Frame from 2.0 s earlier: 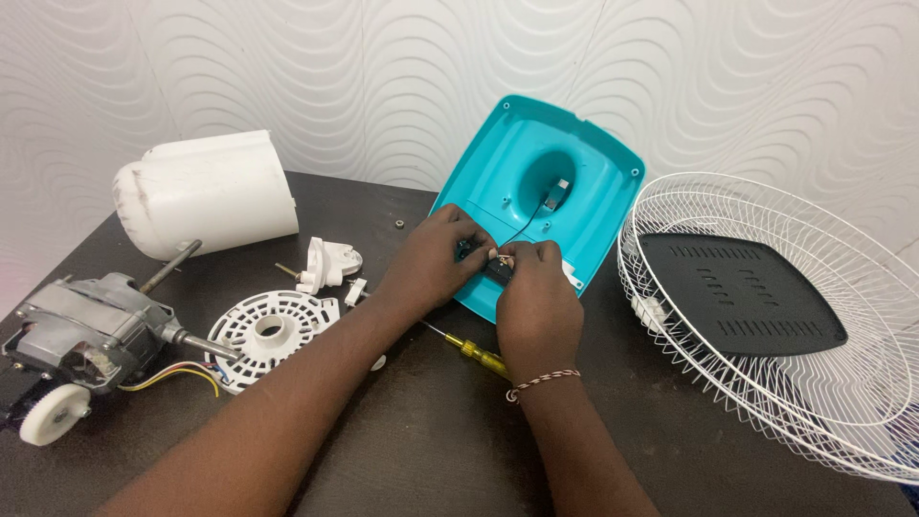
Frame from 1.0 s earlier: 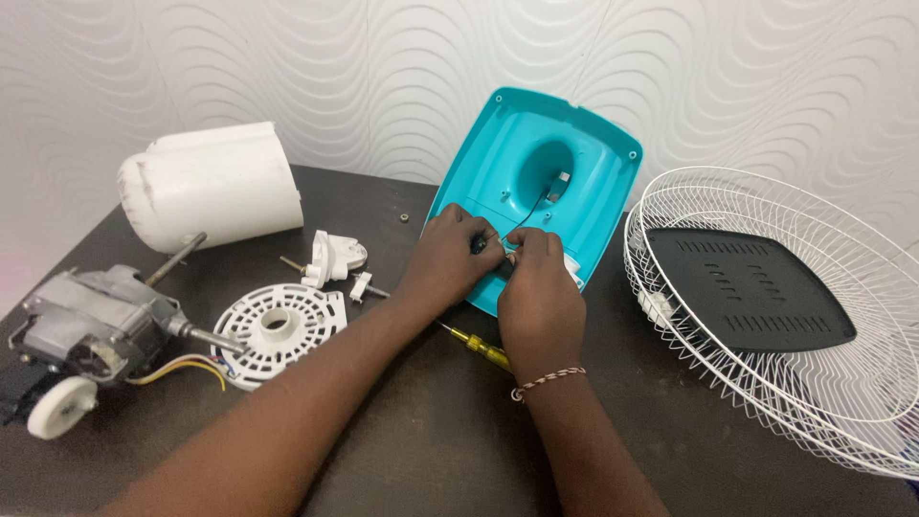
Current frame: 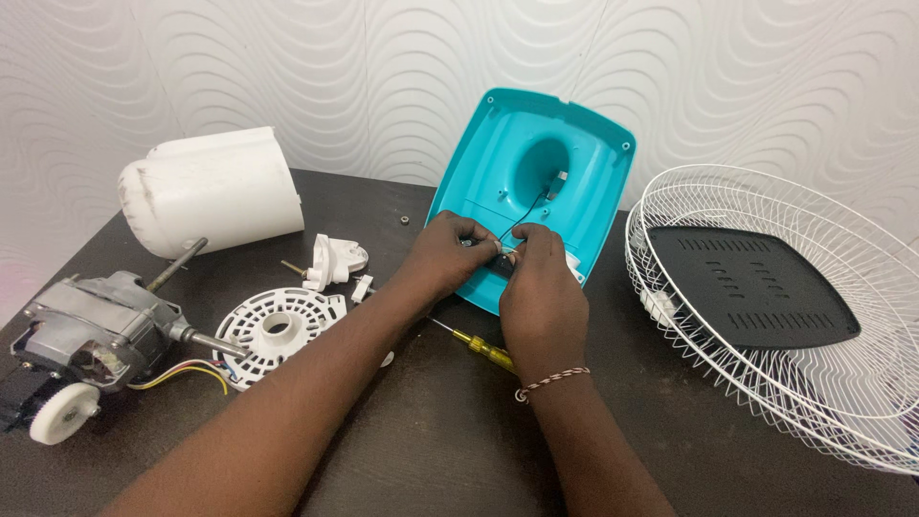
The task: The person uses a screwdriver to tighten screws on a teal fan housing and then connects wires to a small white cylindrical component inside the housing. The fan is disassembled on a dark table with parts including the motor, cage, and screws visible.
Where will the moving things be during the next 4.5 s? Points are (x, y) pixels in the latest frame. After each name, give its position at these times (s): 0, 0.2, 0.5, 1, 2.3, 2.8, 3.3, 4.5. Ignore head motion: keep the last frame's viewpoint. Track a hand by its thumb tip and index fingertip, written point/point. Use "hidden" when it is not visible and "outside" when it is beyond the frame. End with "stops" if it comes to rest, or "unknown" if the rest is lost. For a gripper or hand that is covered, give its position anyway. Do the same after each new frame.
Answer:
teal fan base housing: (531, 203) (527, 203) (531, 211) (542, 216) (522, 221) stops
white cylindrical capacitor: (573, 264) (573, 264) (573, 264) (573, 264) (558, 289) (543, 232) (511, 213) (499, 192)
left hand: (495, 247)/(490, 249) (496, 246)/(493, 252) (499, 251)/(495, 247) (493, 256)/(487, 241) (554, 310)/(545, 270) (551, 248)/(528, 221) (521, 219)/(490, 216) (502, 207)/(484, 181)
right hand: (519, 253)/(523, 236) (509, 257)/(522, 233) (545, 238)/(558, 221) (609, 230)/(614, 223) (616, 238)/(616, 235) (611, 241)/(613, 237) (597, 237)/(600, 234) (534, 258)/(537, 245)

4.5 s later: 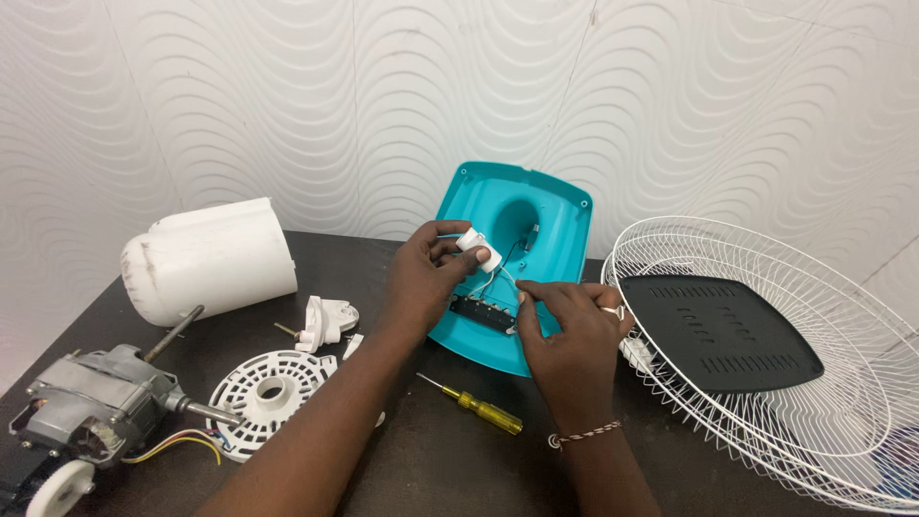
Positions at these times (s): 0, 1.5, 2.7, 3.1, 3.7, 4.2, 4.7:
left hand: (486, 254)/(468, 229) (486, 259)/(475, 235) (487, 259)/(474, 243) (489, 254)/(474, 244) (491, 259)/(475, 248) (483, 252)/(470, 240) (474, 245)/(465, 237)
right hand: (517, 302)/(520, 289) (509, 320)/(520, 290) (516, 302)/(528, 297) (516, 300)/(523, 297) (522, 294)/(532, 294) (521, 294)/(540, 282) (505, 309)/(523, 290)

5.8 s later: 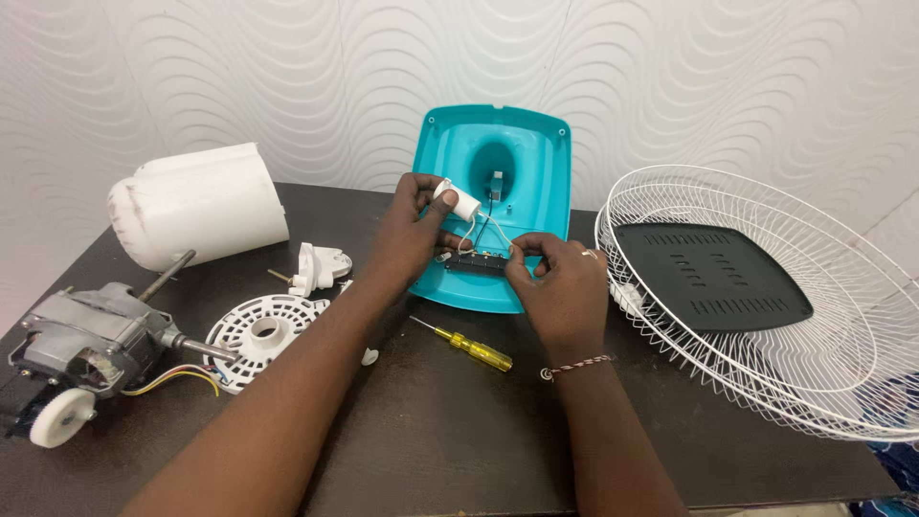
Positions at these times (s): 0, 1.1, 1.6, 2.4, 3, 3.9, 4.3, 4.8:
white cylindrical capacitor: (457, 200) (458, 201) (455, 200) (456, 202) (469, 204) (476, 200) (479, 204) (480, 207)
left hand: (451, 194)/(443, 187) (452, 193)/(445, 187) (451, 192)/(444, 187) (450, 193)/(445, 188) (467, 199)/(462, 182) (471, 197)/(457, 186) (476, 203)/(463, 190) (476, 204)/(464, 195)
right hand: (513, 254)/(518, 250) (515, 261)/(525, 257) (516, 248)/(524, 251) (534, 233)/(539, 239) (501, 251)/(503, 240) (509, 225)/(515, 221) (507, 227)/(507, 224) (509, 228)/(508, 226)

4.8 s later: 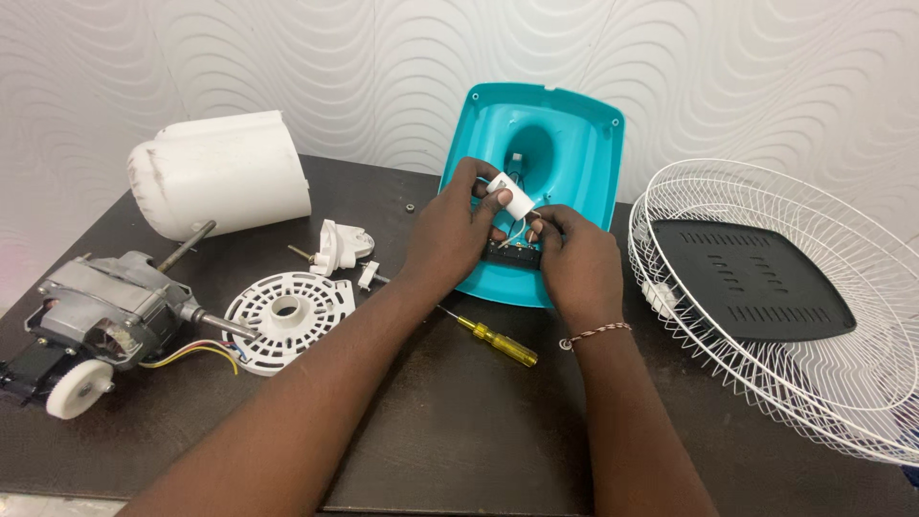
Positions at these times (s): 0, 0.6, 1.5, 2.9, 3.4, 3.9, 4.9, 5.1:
right hand: (538, 222)/(536, 219) (538, 222)/(536, 218) (546, 222)/(547, 218) (540, 226)/(544, 220) (541, 222)/(545, 214) (521, 250)/(536, 221) (528, 255)/(549, 226) (527, 255)/(545, 236)

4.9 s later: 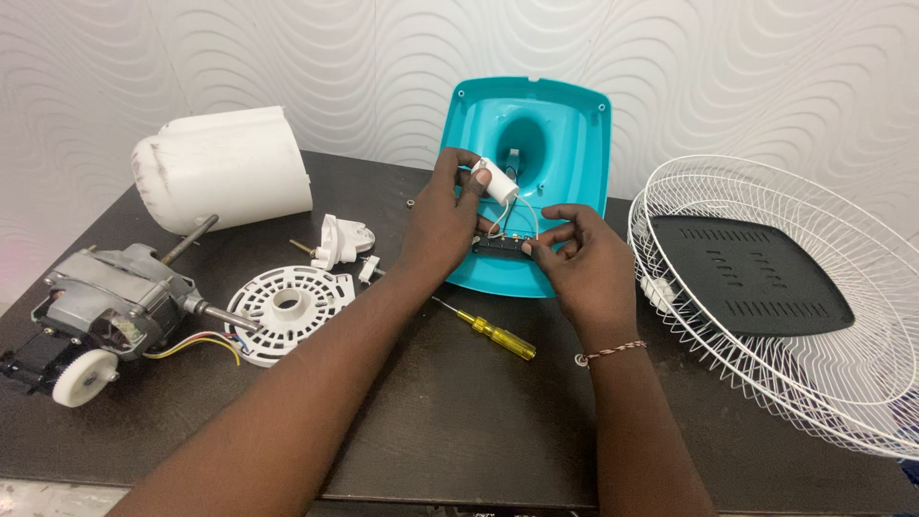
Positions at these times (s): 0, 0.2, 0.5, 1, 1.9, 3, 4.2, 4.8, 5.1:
right hand: (527, 249)/(548, 220) (525, 250)/(543, 231) (534, 233)/(551, 241) (534, 250)/(547, 246) (558, 229)/(543, 248) (522, 209)/(527, 208) (522, 215)/(523, 210) (520, 213)/(528, 210) (517, 220)/(533, 206)

